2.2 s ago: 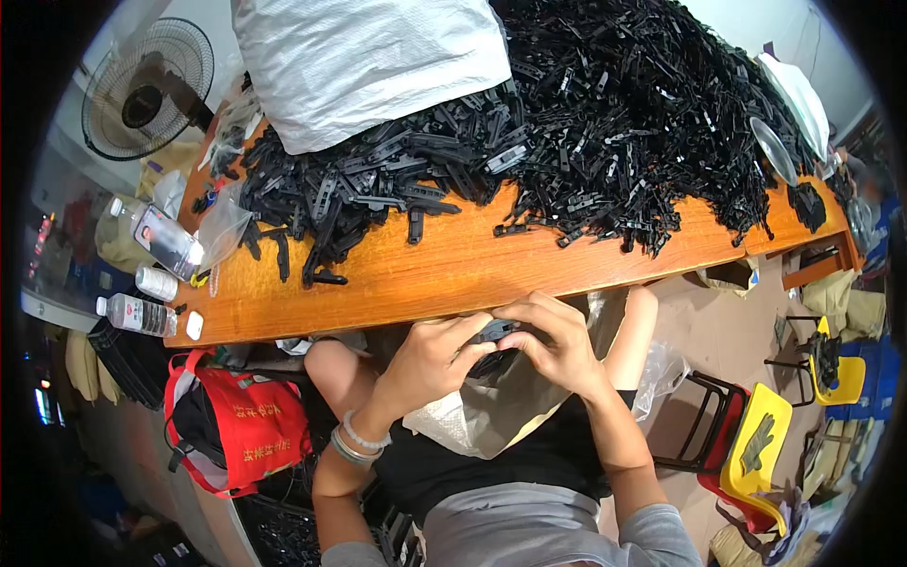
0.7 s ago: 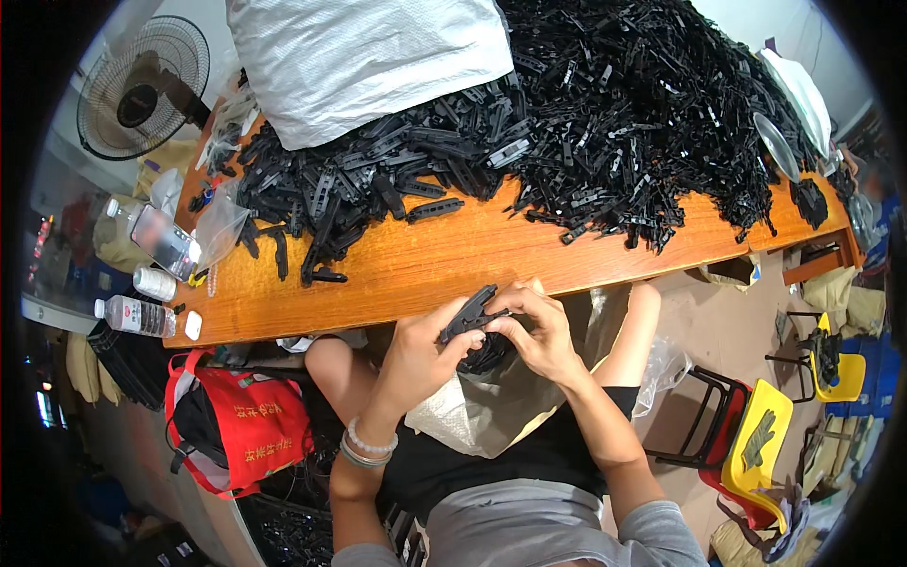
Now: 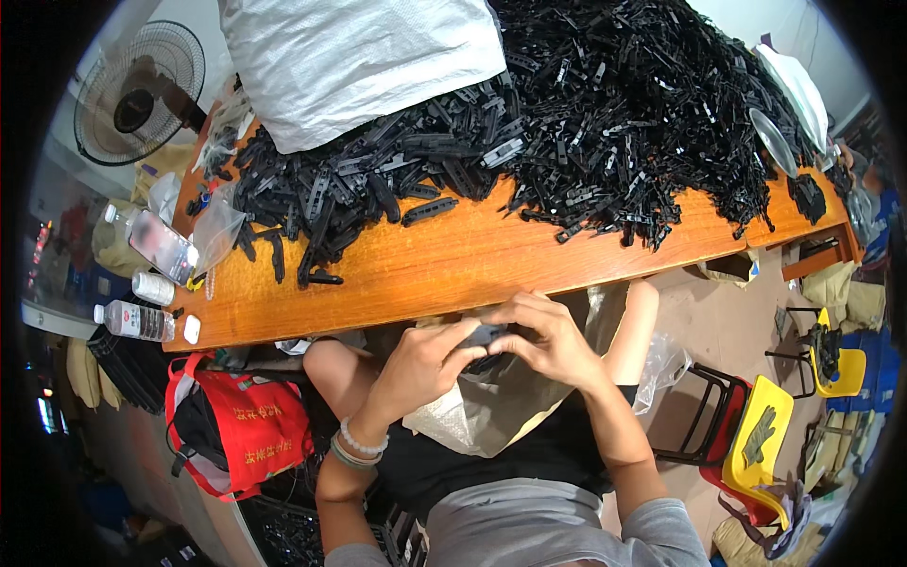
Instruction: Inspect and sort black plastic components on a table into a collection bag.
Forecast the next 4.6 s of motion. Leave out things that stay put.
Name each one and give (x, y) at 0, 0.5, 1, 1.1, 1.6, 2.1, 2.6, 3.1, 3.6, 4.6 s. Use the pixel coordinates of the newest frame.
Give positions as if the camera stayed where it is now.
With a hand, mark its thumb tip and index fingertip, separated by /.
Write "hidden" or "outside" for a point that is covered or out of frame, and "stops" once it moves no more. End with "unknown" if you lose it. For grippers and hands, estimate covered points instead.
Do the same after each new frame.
black plastic housing: (429, 210) (436, 207) (429, 245) (422, 245) (459, 289) (462, 311) (471, 317) hidden hidden hidden
black forked plastic insert: hidden (501, 208) (466, 233) (480, 234) (476, 298) (494, 309) hidden hidden hidden hidden
black plastic housing: (325, 279) (325, 279) (325, 279) (325, 279) (325, 279) (325, 279) (325, 279) (325, 279) (360, 270) (434, 300)
black forked plastic insert: hidden hidden (473, 209) (468, 217) (468, 217) (468, 217) (468, 217) (468, 217) (455, 240) (450, 316)
left hand: (480, 356)/(478, 326) (428, 222)/(427, 204) (416, 250)/(416, 242) (411, 250)/(412, 243) (447, 287)/(462, 283) (468, 327)/(469, 299) (475, 334)/(471, 306) (316, 283)/(314, 271) (358, 269)/(354, 263) (436, 305)/(452, 298)
right hand: (492, 352)/(493, 320) (517, 216)/(510, 194) (478, 244)/(477, 230) (481, 244)/(475, 219) (478, 305)/(477, 289) (488, 314)/(493, 286) (488, 325)/(486, 302) (499, 233)/(497, 221) (466, 248)/(472, 234) (460, 319)/(453, 306)

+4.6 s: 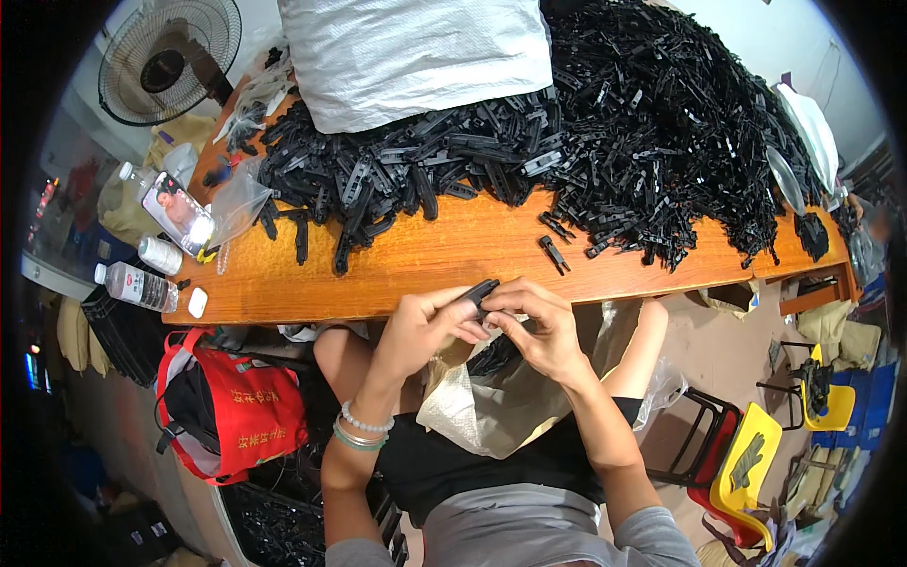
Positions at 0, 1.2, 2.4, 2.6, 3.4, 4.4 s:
black plastic housing: (342, 254) (342, 254) (425, 295) (428, 308) (470, 340) hidden
black forked plastic insert: (554, 255) (554, 255) (439, 304) (450, 310) hidden hidden
black plastic housing: hidden hidden (361, 245) (361, 245) (361, 245) (473, 315)
black forked plastic insert: (557, 227) (557, 227) (557, 227) (557, 227) (557, 227) (486, 325)
left hand: (470, 302)/(483, 296) (452, 318)/(447, 316) (418, 299)/(429, 288) (441, 324)/(439, 296) (474, 357)/(469, 325) (461, 308)/(464, 307)
right hand: (490, 317)/(487, 304) (531, 323)/(530, 314) (440, 308)/(436, 297) (453, 317)/(450, 304) (492, 346)/(487, 320) (482, 336)/(479, 322)

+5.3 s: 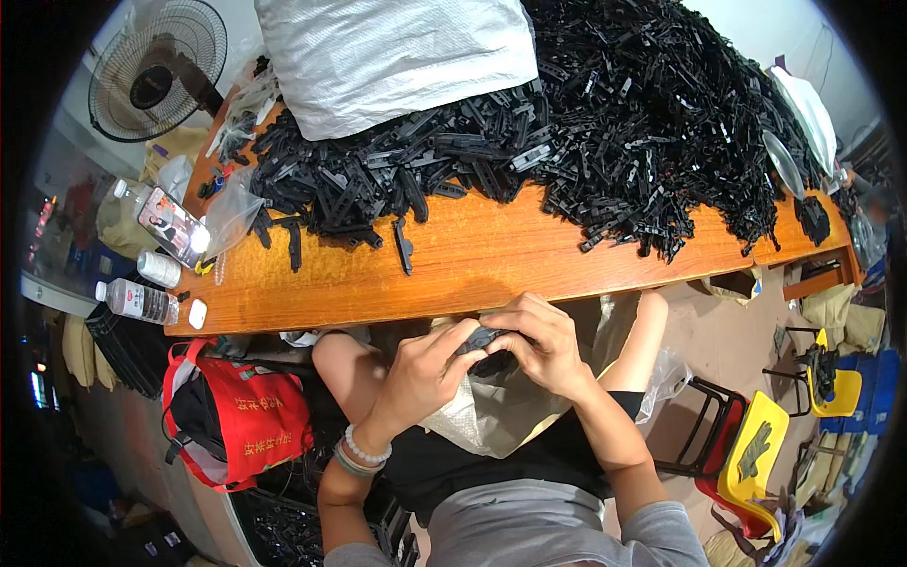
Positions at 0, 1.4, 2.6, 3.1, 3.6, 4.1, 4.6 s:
black plastic housing: (404, 245) (482, 305) (504, 335) hidden hidden hidden hidden
black forked plastic insert: hidden (497, 321) (524, 333) hidden hidden hidden hidden
pile of black plastic housings: (381, 173) (381, 173) (381, 173) (381, 173) (371, 187) (385, 189) (398, 193)
left hand: (477, 352)/(474, 318) (464, 294)/(467, 286) (503, 350)/(503, 321) (402, 276)/(390, 260) (299, 158)/(294, 146) (359, 174)/(345, 171) (315, 198)/(318, 199)
right hand: (490, 344)/(489, 321) (497, 329)/(493, 315) (516, 343)/(520, 321) (594, 256)/(594, 230) (449, 294)/(432, 267) (389, 286)/(370, 260) (407, 293)/(392, 266)

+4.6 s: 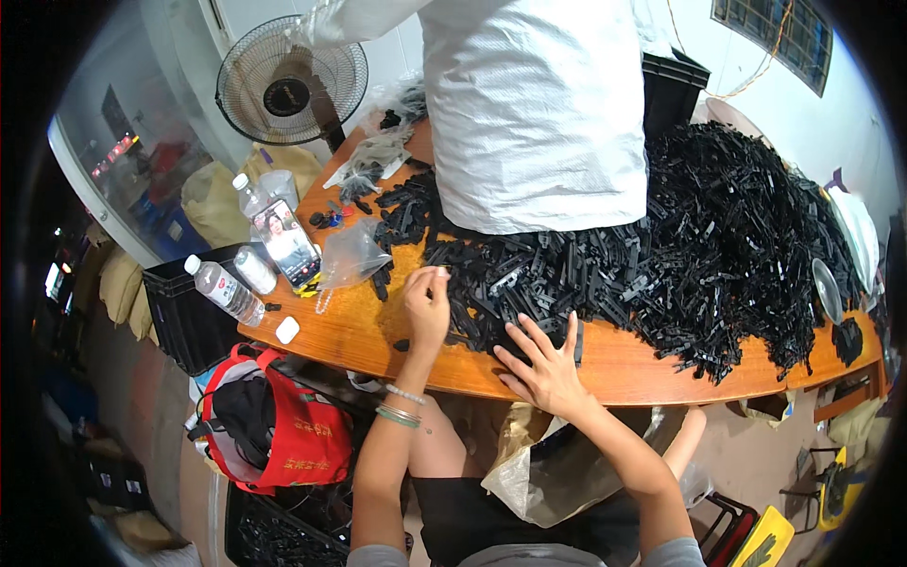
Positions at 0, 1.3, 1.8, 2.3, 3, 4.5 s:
pile of black plastic housings: (512, 288) (494, 290) (485, 286) (491, 292) (496, 291) (508, 297)
small clear plastic bag: (351, 255) (327, 240) (325, 231) stops
left hand: (442, 272)/(442, 273) (372, 205)/(365, 205) (406, 195)/(402, 198) (423, 246)/(416, 228) (390, 275)/(387, 268) (483, 432)/(482, 432)
right hand: (504, 375)/(499, 350) (524, 382)/(511, 362) (521, 381)/(511, 359) (417, 387)/(402, 356) (468, 397)/(444, 375) (560, 435)/(555, 419)

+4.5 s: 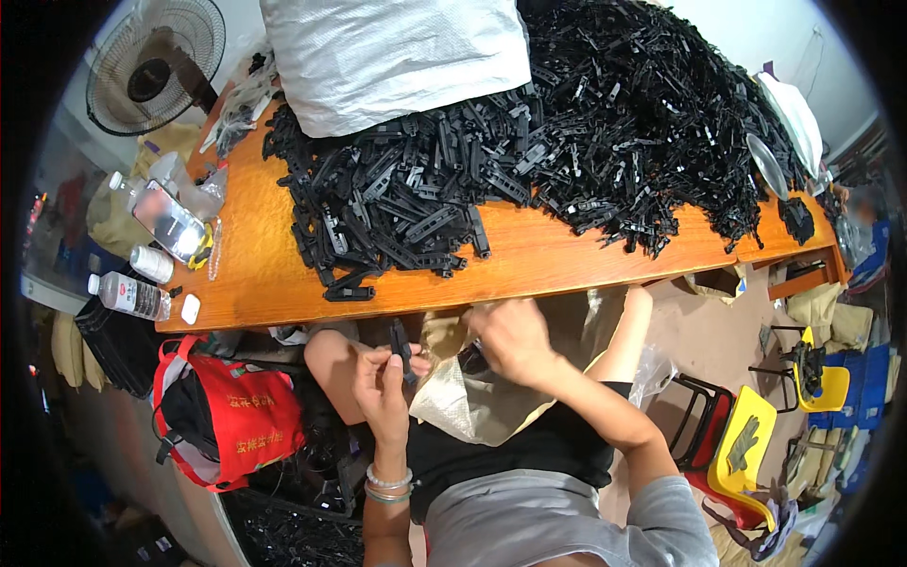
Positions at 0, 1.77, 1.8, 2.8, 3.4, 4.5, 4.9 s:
beige woven collection sack: (489, 383) (489, 383) (489, 383) (503, 377) (542, 359) stops
black plastic housing: (400, 344) (524, 387) (525, 387) hidden hidden hidden hidden
black plastic housing: hidden hidden hidden hidden (463, 334) (536, 338) (542, 353)
left hand: (394, 356)/(394, 356) (519, 404)/(515, 374) (519, 404)/(516, 375) (439, 305)/(432, 298) (453, 353)/(442, 354) (522, 348)/(527, 337) (536, 370)/(537, 341)
right hand: (486, 340)/(476, 323) (524, 396)/(529, 368) (524, 395)/(531, 369) (500, 355)/(497, 345) (536, 242)/(538, 220) (552, 357)/(551, 344) (549, 369)/(557, 339)

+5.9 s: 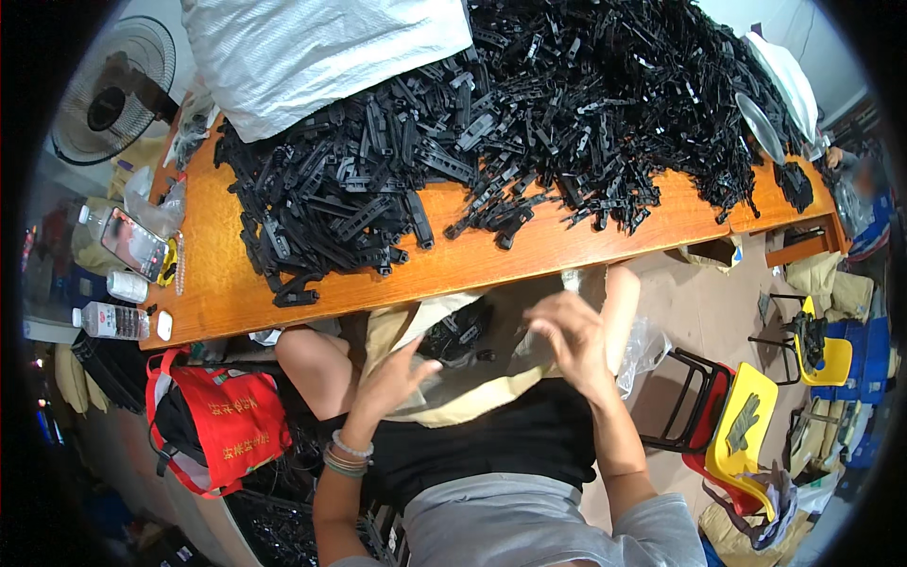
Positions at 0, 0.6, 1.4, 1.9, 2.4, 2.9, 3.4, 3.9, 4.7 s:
beige woven collection sack: (479, 363) (457, 361) stops
black plastic housing: hidden hidden (353, 256) (424, 303) (467, 300) (491, 289) (479, 316) (472, 328) (461, 345)
black forked plastic insert: hidden hidden (503, 195) (498, 236) (514, 250) (512, 265) (494, 327) (491, 334) hidden
left hand: (440, 365)/(420, 334) (405, 344)/(396, 329) (368, 269)/(349, 262) (396, 301)/(405, 299) (446, 301)/(461, 288) (470, 270)/(480, 255) (464, 312)/(476, 302) (479, 351)/(471, 311) (460, 361)/(455, 333)
right hand: (529, 331)/(530, 314) (538, 242)/(536, 223) (480, 195)/(495, 180) (498, 219)/(501, 199) (501, 251)/(503, 203) (490, 264)/(478, 233) (501, 333)/(495, 317) (491, 341)/(493, 324) (469, 352)/(473, 327)

